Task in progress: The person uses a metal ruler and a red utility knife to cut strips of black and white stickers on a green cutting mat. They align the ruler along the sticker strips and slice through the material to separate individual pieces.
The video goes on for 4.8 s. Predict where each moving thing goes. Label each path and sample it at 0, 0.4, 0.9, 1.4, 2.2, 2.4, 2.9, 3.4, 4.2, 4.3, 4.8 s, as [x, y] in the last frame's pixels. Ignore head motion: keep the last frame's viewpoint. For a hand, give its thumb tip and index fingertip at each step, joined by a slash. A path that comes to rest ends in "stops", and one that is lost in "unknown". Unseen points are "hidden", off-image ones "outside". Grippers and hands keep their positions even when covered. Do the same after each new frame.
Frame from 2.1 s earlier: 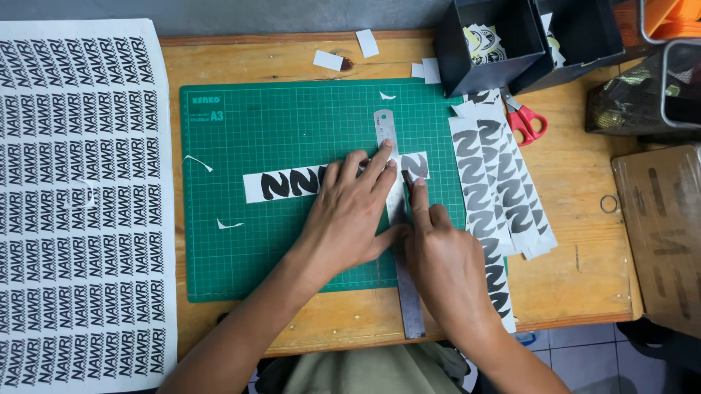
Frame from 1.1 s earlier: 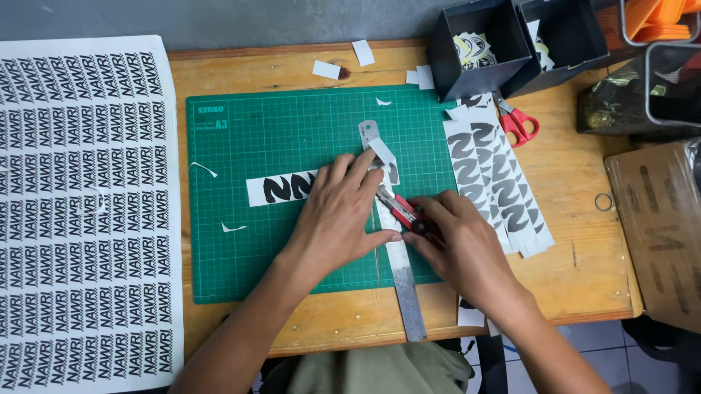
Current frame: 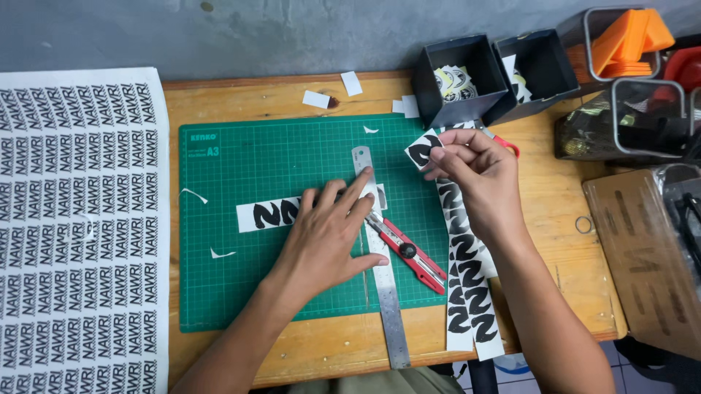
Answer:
metal ruler: [381, 257] [383, 259] [380, 258] [384, 261] [388, 252] [392, 251] [369, 258] [382, 259] [385, 242] stops
red utility knife: [407, 253] [407, 253] [407, 253] [407, 253] [424, 214] [432, 178] [407, 187] [419, 183] [412, 184] stops
short sticker strip with black N logos: [312, 208] [314, 206] [313, 208] [316, 207] [313, 207] [311, 207] [312, 207] [333, 214] stops
cut square N sticker: [424, 150] [439, 137] [539, 81] hidden hidden hidden hidden hidden hidden hidden hidden
left hand: [381, 264]/[369, 200] [386, 263]/[371, 200] [385, 260]/[371, 200] [382, 248]/[374, 189] [387, 248]/[369, 168] [401, 249]/[369, 165] [374, 255]/[349, 176] [394, 251]/[376, 184] [395, 238]/[372, 183] stops
right hand: [435, 150]/[438, 139] [460, 134]/[456, 128] [561, 94]/[559, 85] [437, 180]/[443, 188] [414, 210]/[421, 206] [431, 189]/[439, 189] [374, 196]/[401, 182] [387, 196]/[413, 184] [387, 199]/[405, 178] stops

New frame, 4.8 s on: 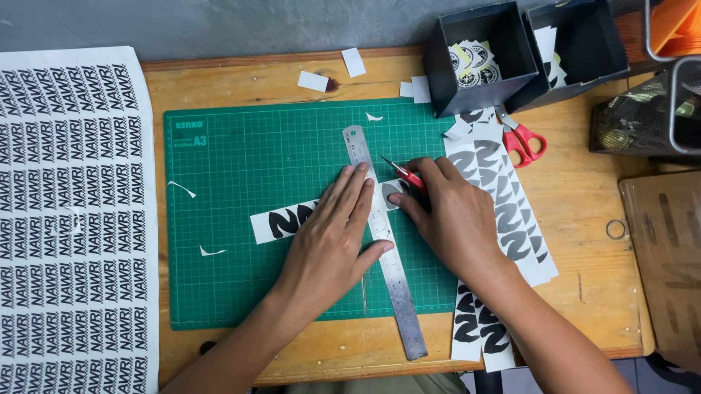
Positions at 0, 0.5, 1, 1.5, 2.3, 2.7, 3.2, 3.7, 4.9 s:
red utility knife: [417, 183] [417, 181] [421, 180] [422, 181] [424, 179] stops
left hand: [392, 243]/[374, 179] [393, 242]/[374, 179] [394, 247]/[374, 189] [395, 253]/[374, 185] [395, 252]/[375, 198] stops
right hand: [390, 196]/[410, 172] [392, 196]/[412, 171] [403, 193]/[414, 172] [397, 198]/[414, 172] [404, 192]/[411, 174] [413, 185]/[420, 175] [416, 184]/[424, 176] [403, 197]/[420, 174] [402, 197]/[421, 177]

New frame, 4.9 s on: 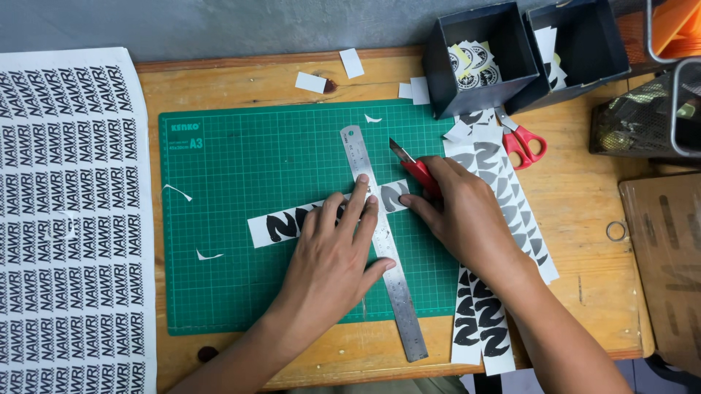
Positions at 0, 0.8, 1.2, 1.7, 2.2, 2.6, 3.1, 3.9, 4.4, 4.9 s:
metal ruler: [383, 243] [383, 243] [383, 243] [384, 246] [382, 246] [383, 245] [380, 246] [365, 263] stops
red utility knife: [424, 176] [424, 176] [427, 176] [423, 203] [404, 218] [401, 217] [403, 245] [411, 158] stops
short sticker strip with black N logos: [330, 213] [330, 213] [329, 214] [330, 214] [328, 214] [328, 214] [313, 217] stops
left hand: [395, 261]/[373, 200] [395, 261]/[373, 200] [393, 261]/[373, 203] [392, 263]/[371, 203] [392, 263]/[371, 204] [388, 262]/[372, 204] [388, 262]/[371, 203] [377, 288]/[373, 208] [399, 309]/[392, 218] [399, 310]/[391, 219]
right hand: [401, 200]/[420, 179] [402, 199]/[423, 184] [401, 194]/[417, 178] [424, 231]/[421, 175] [414, 247]/[400, 188] [412, 250]/[396, 192] [412, 279]/[404, 226] [420, 177]/[415, 145] [419, 214]/[408, 177] [411, 221]/[400, 169]

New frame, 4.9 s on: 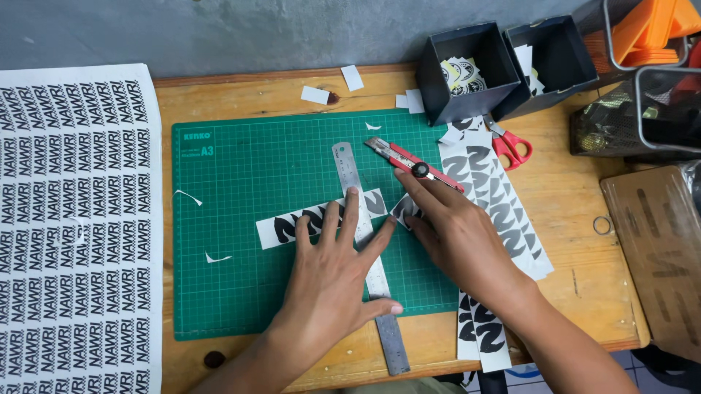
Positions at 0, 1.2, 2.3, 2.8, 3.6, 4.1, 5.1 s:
red utility knife: [414, 167] [414, 167] [414, 167] [410, 163] [413, 150] [402, 173] [410, 178]
short sticker strip with black N logos: [322, 219] [322, 227] [332, 212] [323, 219] [323, 217] [322, 219] [347, 219]
cut square N sticker: [405, 211] [386, 209] [557, 77] hidden hidden hidden hidden
left hand: [402, 309]/[393, 219] [375, 209]/[377, 225] [357, 235]/[349, 194] [367, 266]/[351, 213] [379, 274]/[362, 205] [404, 277]/[368, 204] [391, 288]/[386, 211]
right hand: [411, 219]/[399, 170] [390, 239]/[399, 184] [540, 93]/[598, 50] [416, 187]/[427, 160] [422, 175]/[436, 153] [395, 201]/[410, 169] [392, 212]/[422, 180]

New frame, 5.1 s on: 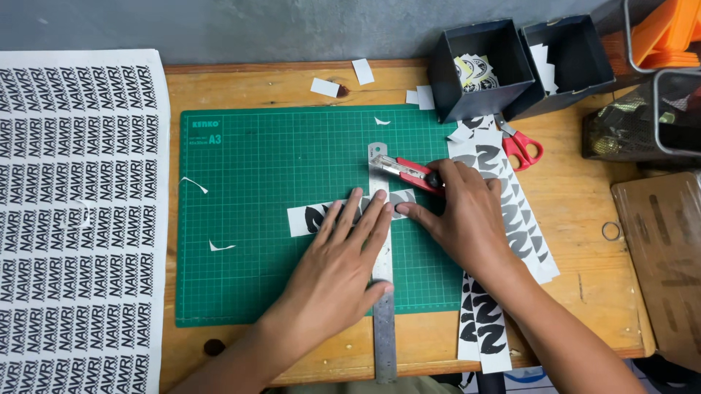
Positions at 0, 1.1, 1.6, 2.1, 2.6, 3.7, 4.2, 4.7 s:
metal ruler: [381, 263] [385, 241] stops
red utility knife: [416, 175] [415, 177] [414, 177] [413, 179] [416, 177] [432, 165] stops
left hand: [393, 285]/[391, 206] [393, 256]/[384, 195] [394, 262]/[381, 194] [397, 268]/[381, 195] stops
right hand: [397, 208]/[429, 177] [396, 209]/[428, 176] [397, 208]/[428, 177] [398, 209]/[428, 177] [407, 197]/[431, 176] [427, 179]/[429, 164] stops

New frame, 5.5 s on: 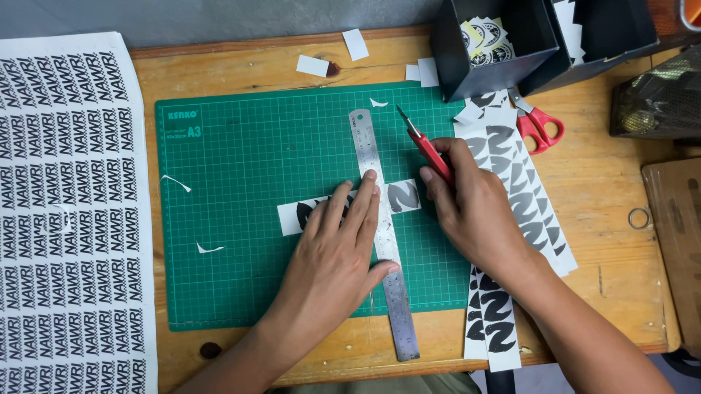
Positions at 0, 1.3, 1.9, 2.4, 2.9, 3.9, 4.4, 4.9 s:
red utility knife: [430, 153] [430, 154] [430, 154] [429, 155] [429, 154] [430, 149] [432, 148] [434, 180]
left hand: [398, 265]/[380, 185] [399, 265]/[381, 187] [395, 263]/[381, 204] [397, 263]/[382, 201] [396, 263]/[380, 202] stops
right hand: [425, 173]/[429, 153] [425, 175]/[430, 155] [425, 175]/[428, 155] [424, 174]/[431, 154] [424, 174]/[429, 155] [422, 172]/[437, 148] [425, 169]/[431, 136] [428, 201]/[433, 138]

